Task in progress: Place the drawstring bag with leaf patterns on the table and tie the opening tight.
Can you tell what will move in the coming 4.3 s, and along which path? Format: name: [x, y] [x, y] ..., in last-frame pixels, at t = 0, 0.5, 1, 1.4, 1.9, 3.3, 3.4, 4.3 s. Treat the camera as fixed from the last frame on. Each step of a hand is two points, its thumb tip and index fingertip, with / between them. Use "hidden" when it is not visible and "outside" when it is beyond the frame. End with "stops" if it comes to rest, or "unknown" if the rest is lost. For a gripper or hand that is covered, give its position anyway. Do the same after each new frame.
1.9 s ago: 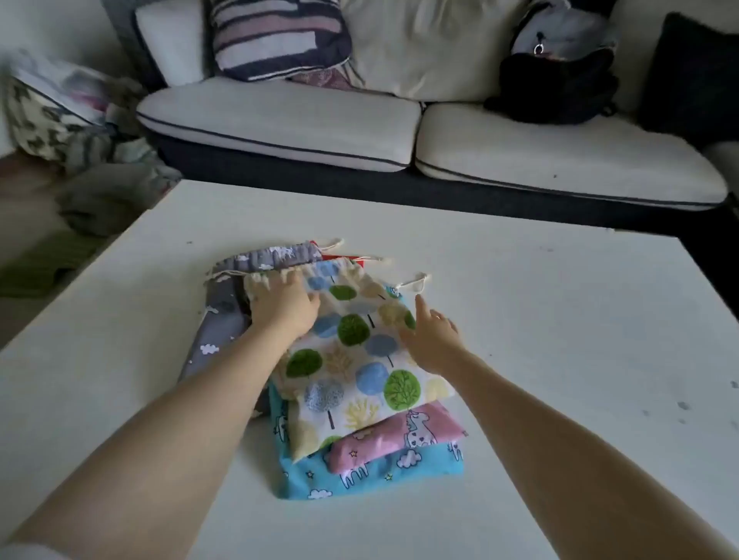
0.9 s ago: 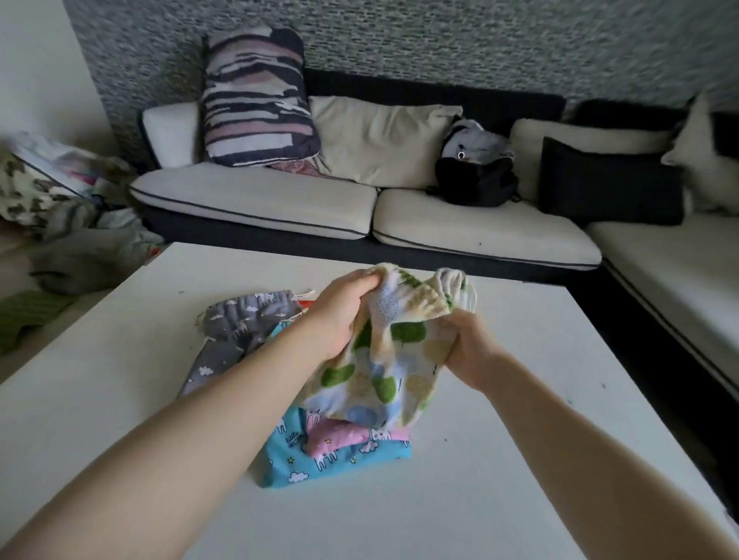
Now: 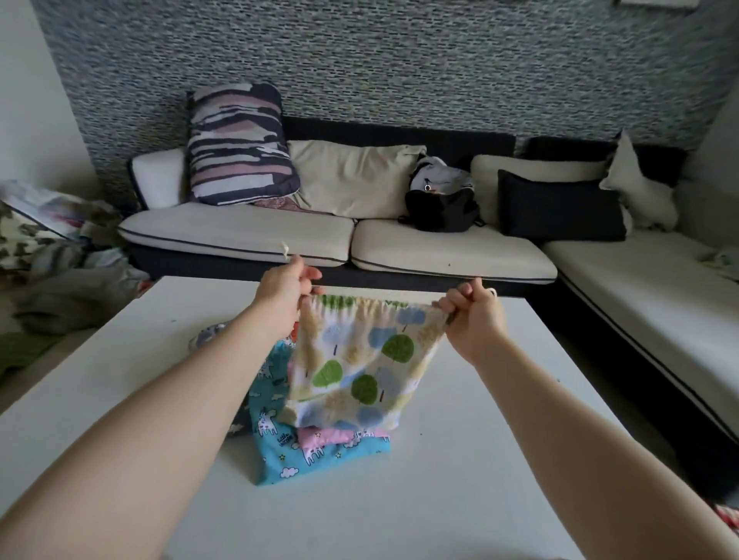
leaf-patterned drawstring bag: [358, 361] [368, 382] [364, 391] [364, 396] [359, 401] [357, 398] [355, 401] [361, 387]
left hand: [298, 254]/[320, 275] [279, 305]/[289, 305] [384, 215]/[389, 214] [378, 298]/[390, 321] [392, 332]/[392, 351] [359, 330]/[364, 325] [365, 327]/[372, 326] [325, 311]/[344, 323]
right hand: [471, 278]/[467, 294] [454, 297]/[445, 317] [368, 267]/[375, 287] [436, 260]/[422, 265] [384, 225]/[350, 236] [371, 340]/[361, 346] [371, 345]/[361, 357] [421, 316]/[420, 315]

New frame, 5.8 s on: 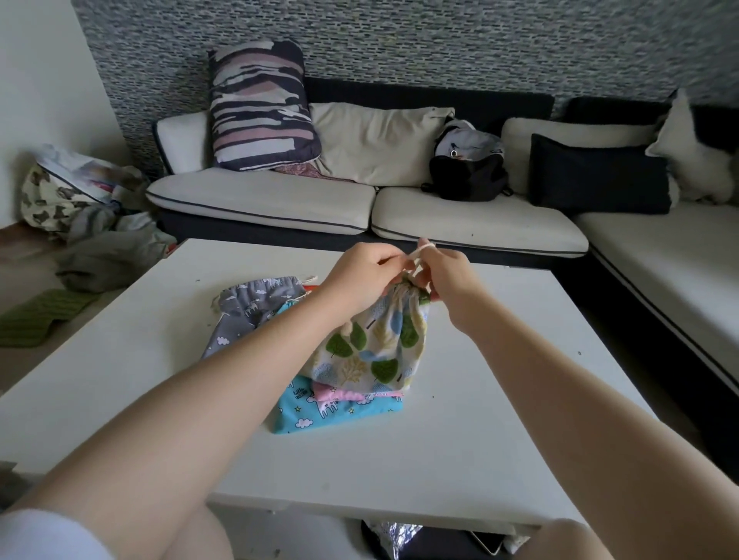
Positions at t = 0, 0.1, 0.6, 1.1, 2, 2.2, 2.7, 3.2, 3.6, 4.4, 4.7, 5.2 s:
leaf-patterned drawstring bag: [375, 344] [375, 340] [381, 331] [367, 322] [368, 326] [368, 325] [368, 326] [371, 327] [366, 326] [368, 332] stops
left hand: [409, 250]/[416, 268] [408, 245]/[416, 262] [410, 226]/[418, 236] [378, 203]/[387, 209] [402, 220]/[397, 244] [397, 216]/[393, 238] [390, 230]/[400, 243] [402, 233]/[399, 228] [399, 226]/[400, 222] [342, 244]/[342, 234] [329, 239]/[332, 232] [349, 252]/[350, 270]
right hand: [416, 245]/[409, 264] [410, 234]/[406, 259] [415, 210]/[418, 233] [410, 201]/[400, 212] [387, 194]/[387, 211] [392, 222]/[382, 203] [383, 240]/[381, 229] [395, 238]/[394, 236] [398, 230]/[405, 246] [428, 248]/[422, 236] [410, 252]/[410, 236] [427, 241]/[424, 231]

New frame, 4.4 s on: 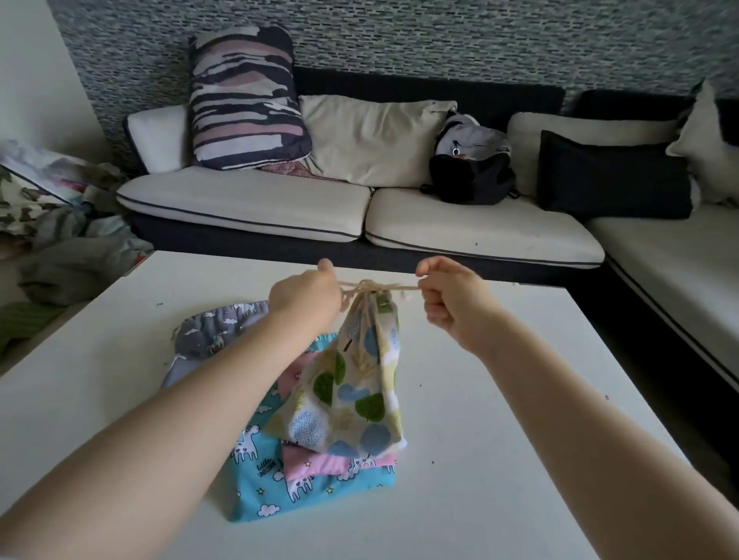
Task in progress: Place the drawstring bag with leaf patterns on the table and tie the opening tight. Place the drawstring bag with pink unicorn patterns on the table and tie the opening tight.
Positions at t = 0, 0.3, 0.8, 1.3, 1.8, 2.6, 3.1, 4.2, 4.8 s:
leaf-patterned drawstring bag: [352, 383] [345, 393] [346, 393] [384, 387] [472, 359] [474, 350] [469, 369] stops
pink unicorn drawstring bag: [329, 462] [329, 462] [329, 462] [329, 462] [329, 462] [329, 462] [343, 411] [408, 380] [382, 371]
left hand: [315, 284]/[317, 268] [298, 278]/[304, 267] [326, 293]/[328, 314] [397, 282]/[415, 305] [422, 351]/[441, 332] [303, 373]/[322, 333] [351, 372]/[351, 376] [350, 307]/[340, 315] [288, 275]/[292, 284]
right hand: [427, 291]/[420, 278] [404, 299]/[404, 281] [426, 283]/[423, 272] [389, 361]/[391, 350] [473, 358]/[496, 322] [437, 362]/[433, 359] [368, 345]/[355, 369] [463, 318]/[466, 347] [507, 284]/[501, 307]

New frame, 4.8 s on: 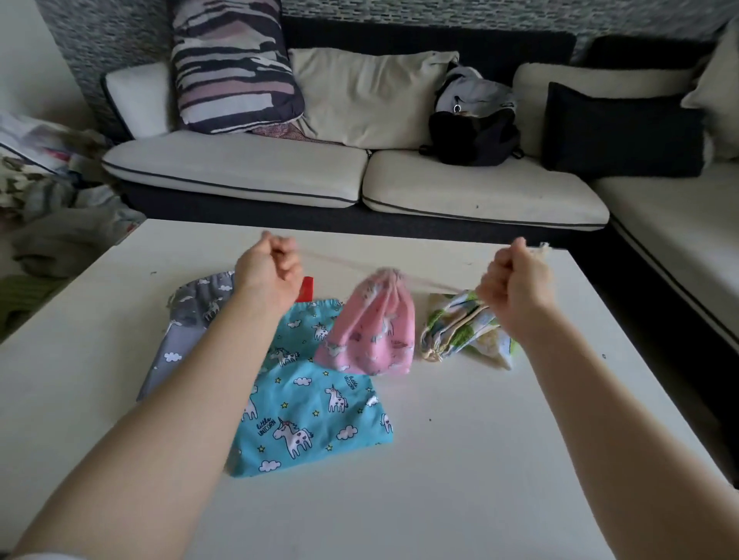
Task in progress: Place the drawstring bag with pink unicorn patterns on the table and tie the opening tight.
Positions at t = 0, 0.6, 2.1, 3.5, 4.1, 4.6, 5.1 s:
pink unicorn drawstring bag: [375, 327] [384, 348] [373, 357] [369, 362] [371, 361] [371, 360] [371, 367]
left hand: [278, 236]/[282, 243] [409, 204]/[383, 232] [369, 272]/[373, 289] [364, 281]/[356, 282] [380, 292]/[381, 289] [353, 267]/[370, 282] [341, 290]/[348, 315]
right hand: [508, 240]/[501, 262] [390, 224]/[400, 269] [378, 281]/[374, 287] [377, 316]/[357, 316] [390, 288]/[387, 291] [435, 264]/[444, 282] [417, 287]/[405, 290]

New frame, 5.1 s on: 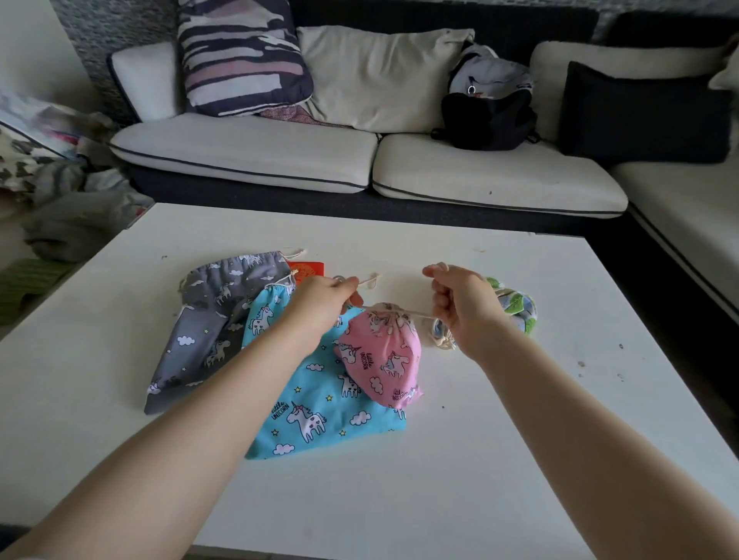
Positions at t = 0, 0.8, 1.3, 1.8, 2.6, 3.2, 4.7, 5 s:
pink unicorn drawstring bag: [383, 353] [387, 357] [402, 340] [395, 362] [390, 367] [397, 368] [396, 371] [401, 366]
left hand: [356, 275]/[363, 301] [381, 282]/[372, 286] [422, 251]/[436, 258] [400, 273]/[400, 297] [415, 285]/[405, 307] [402, 284]/[404, 296] [341, 282]/[354, 268] [386, 280]/[401, 294]
right hand: [434, 273]/[422, 276] [404, 299]/[417, 314] [418, 231]/[433, 279] [443, 259]/[421, 255] [417, 270]/[395, 255] [414, 286]/[406, 275] [415, 313]/[403, 305] [433, 304]/[427, 277]

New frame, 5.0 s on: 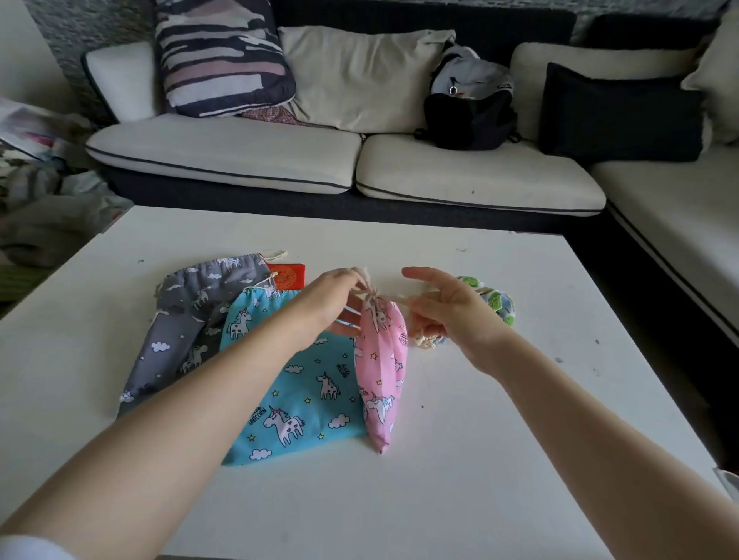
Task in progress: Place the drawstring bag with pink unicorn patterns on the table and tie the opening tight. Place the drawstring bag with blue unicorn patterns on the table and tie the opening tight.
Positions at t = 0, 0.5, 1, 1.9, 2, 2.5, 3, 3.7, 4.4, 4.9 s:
pink unicorn drawstring bag: [380, 367] [441, 339] [453, 331] [479, 331] stops
blue unicorn drawstring bag: [300, 387] [300, 387] [300, 387] [300, 387] [306, 384] [335, 354] [407, 313] [411, 321] [402, 340] [419, 347]
left hand: [360, 282]/[375, 295] [436, 264]/[455, 267] [382, 299]/[391, 294] [267, 323]/[244, 298] [269, 318]/[243, 304] [323, 282]/[326, 277] [362, 210]/[374, 234] [336, 205]/[337, 221] [395, 130]/[415, 153] [425, 233]/[433, 261]
right hand: [406, 305]/[400, 278] [445, 267]/[465, 282] [446, 337]/[437, 324] [345, 318]/[350, 323] [337, 318]/[347, 332] [383, 271]/[378, 277] [463, 202]/[444, 214] [536, 203]/[528, 212] [386, 203]/[380, 218] [412, 170]/[401, 189]

